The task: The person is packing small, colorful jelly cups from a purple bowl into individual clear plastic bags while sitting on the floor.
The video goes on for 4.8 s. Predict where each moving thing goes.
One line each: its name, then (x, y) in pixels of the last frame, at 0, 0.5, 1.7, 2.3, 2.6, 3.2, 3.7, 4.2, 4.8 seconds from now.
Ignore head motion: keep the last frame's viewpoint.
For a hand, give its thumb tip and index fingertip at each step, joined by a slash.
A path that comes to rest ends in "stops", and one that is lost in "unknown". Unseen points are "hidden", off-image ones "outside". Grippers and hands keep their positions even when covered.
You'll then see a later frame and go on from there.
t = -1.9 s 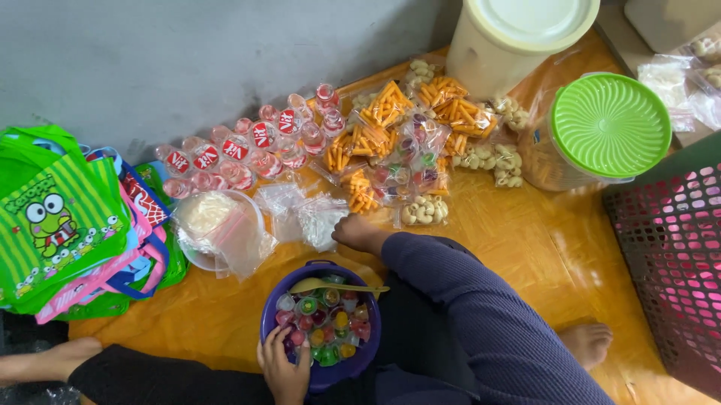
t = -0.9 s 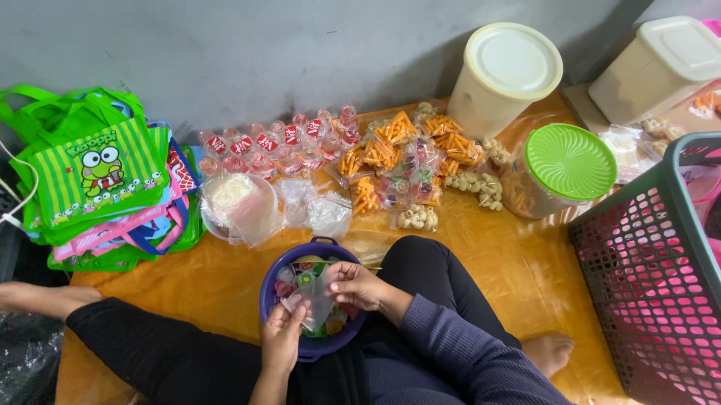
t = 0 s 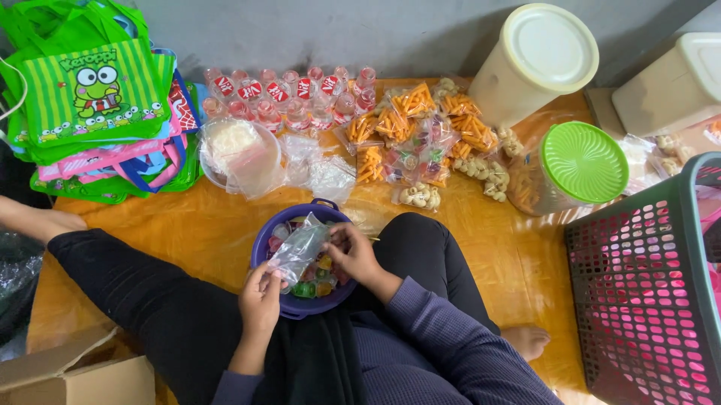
small clear plastic bag: (299, 252) (301, 281) (305, 304) (255, 299) (251, 299) (262, 296) (292, 292) (284, 297) (262, 302)
orange jelly cup: hidden hidden hidden hidden hidden hidden (290, 281) (286, 293) (281, 305)
left hand: (279, 275)/(275, 264) (299, 284)/(295, 280) (310, 320)/(305, 294) (253, 285)/(243, 263) (240, 288)/(247, 263) (270, 289)/(252, 263) (312, 303)/(289, 273) (298, 300)/(278, 275) (248, 297)/(245, 272)
right hand: (326, 248)/(330, 234) (311, 279)/(309, 280) (326, 319)/(304, 317) (304, 283)/(289, 265) (300, 293)/(288, 281) (310, 291)/(303, 273) (287, 298)/(279, 262) (296, 251)/(283, 248) (292, 302)/(295, 290)

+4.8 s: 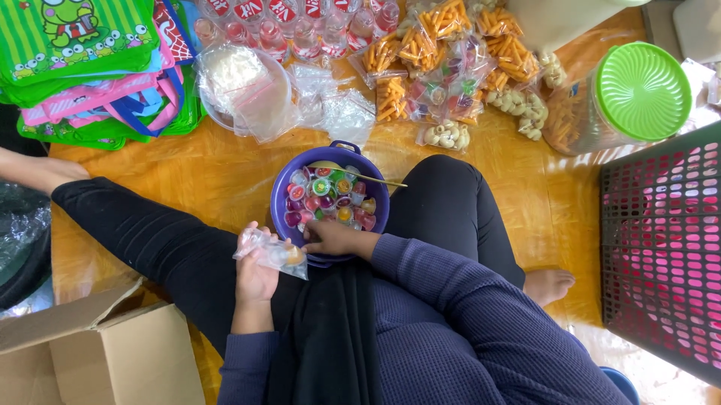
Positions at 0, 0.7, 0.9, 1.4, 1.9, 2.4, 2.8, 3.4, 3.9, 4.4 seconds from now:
small clear plastic bag: (274, 254) (286, 263) (299, 262) (309, 281) (311, 258) (309, 263) (308, 268) (306, 250) (311, 254) (317, 241)
orange jelly cup: (294, 256) (304, 267) (309, 265) (322, 284) (317, 278) (317, 281) (314, 284) (316, 272) (321, 277) (326, 263)
purple jelly cup: hidden (304, 207) (282, 234) (308, 279) hidden hidden hidden hidden hidden hidden
green jelly cup: hidden hidden hidden (294, 273) (310, 239) (308, 242) (303, 258) (305, 245) (308, 252) (314, 238)
left hand: (259, 250)/(254, 223) (273, 263)/(278, 227) (299, 268)/(292, 231) (287, 270)/(305, 231) (320, 259)/(317, 243) (318, 261)/(312, 233) (315, 256)/(317, 238) (323, 259)/(302, 234) (316, 268)/(308, 234) (320, 252)/(315, 240)
right hand: (304, 252)/(307, 239) (300, 220)/(297, 214) (285, 244)/(270, 236) (308, 267)/(300, 265) (321, 246)/(325, 242) (324, 260)/(316, 235) (319, 256)/(327, 260) (322, 245)/(321, 238) (327, 250)/(323, 241) (334, 240)/(331, 235)

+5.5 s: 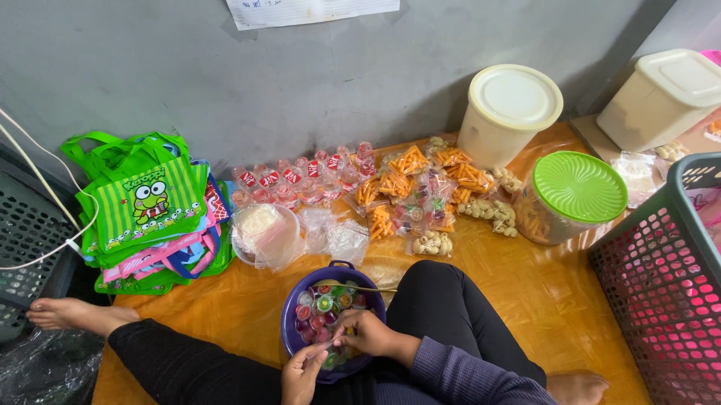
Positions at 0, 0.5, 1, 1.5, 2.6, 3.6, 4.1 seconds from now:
small clear plastic bag: (332, 352) (332, 350) (331, 357) (335, 360) (428, 212) stops
small clear plastic bag: hidden hidden hidden hidden (341, 264) (369, 304) (340, 334)
left hand: (324, 354)/(327, 348) (321, 357)/(323, 352) (321, 357)/(322, 351) (327, 353)/(326, 350) (340, 272)/(329, 260) (364, 304)/(368, 300) (316, 354)/(313, 342)
right hand: (338, 346)/(337, 342) (338, 345)/(336, 342) (335, 348)/(333, 344) (342, 344)/(342, 339) (402, 273)/(402, 272) (377, 287)/(374, 276) (351, 309)/(354, 312)

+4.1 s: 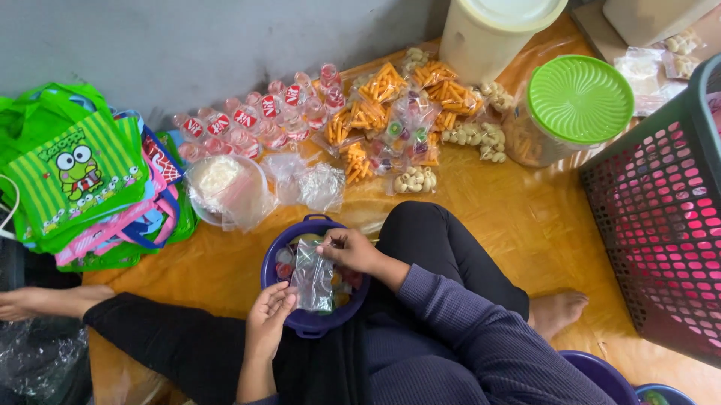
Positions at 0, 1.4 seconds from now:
small clear plastic bag: (312, 277) (283, 302)
left hand: (291, 298)/(287, 285) (274, 310)/(270, 294)
right hand: (319, 252)/(324, 254) (306, 292)/(305, 293)

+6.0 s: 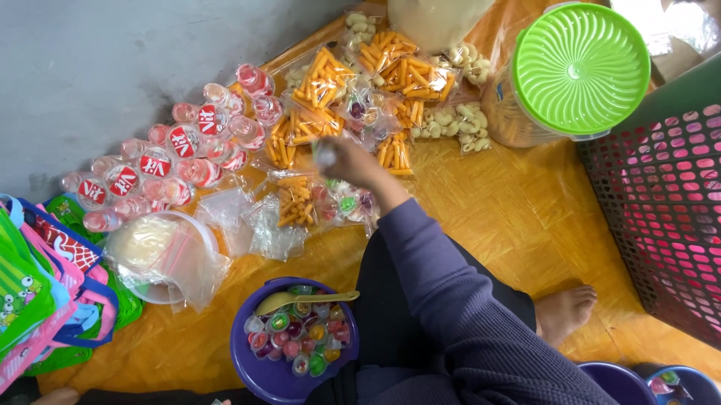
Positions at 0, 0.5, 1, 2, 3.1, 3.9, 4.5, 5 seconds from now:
small clear plastic bag: (333, 152) (373, 106) stops
clear bag of jelly cups: (344, 202) (339, 204) (334, 172) (327, 209) stops
pink jelly cup: hidden hidden hidden hidden (256, 377) (272, 372) (265, 368) outside
right hand: (324, 176)/(316, 147) (329, 188)/(323, 180) (336, 190)/(333, 181) (283, 370)/(259, 365) (275, 395)/(251, 362) (273, 393)/(259, 358) (270, 374)/(261, 363) outside

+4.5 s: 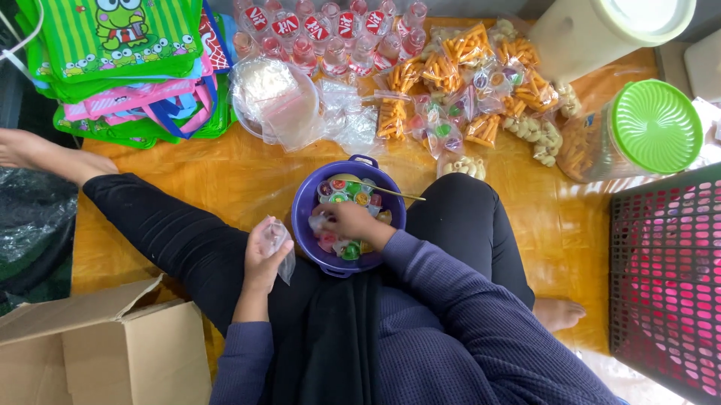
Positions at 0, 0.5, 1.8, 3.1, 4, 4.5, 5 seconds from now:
small clear plastic bag: (279, 250) (289, 248) (276, 249) (315, 267) (330, 258) (336, 252) (335, 250)
pink jelly cup: (319, 223) (294, 235) (286, 264) hidden hidden hidden hidden
green jelly cup: hidden hidden (357, 221) hidden (326, 267) (328, 264) (331, 263)
left hand: (291, 243)/(269, 218) (309, 252)/(293, 228) (265, 235)/(283, 221) (334, 272)/(325, 259) (340, 254)/(333, 248) (324, 246)/(321, 241) (327, 245)/(323, 241)
right hand: (322, 228)/(316, 218) (299, 246)/(288, 221) (350, 236)/(350, 230) (311, 276)/(310, 247) (348, 250)/(344, 223) (354, 239)/(358, 235) (346, 241)/(351, 235)

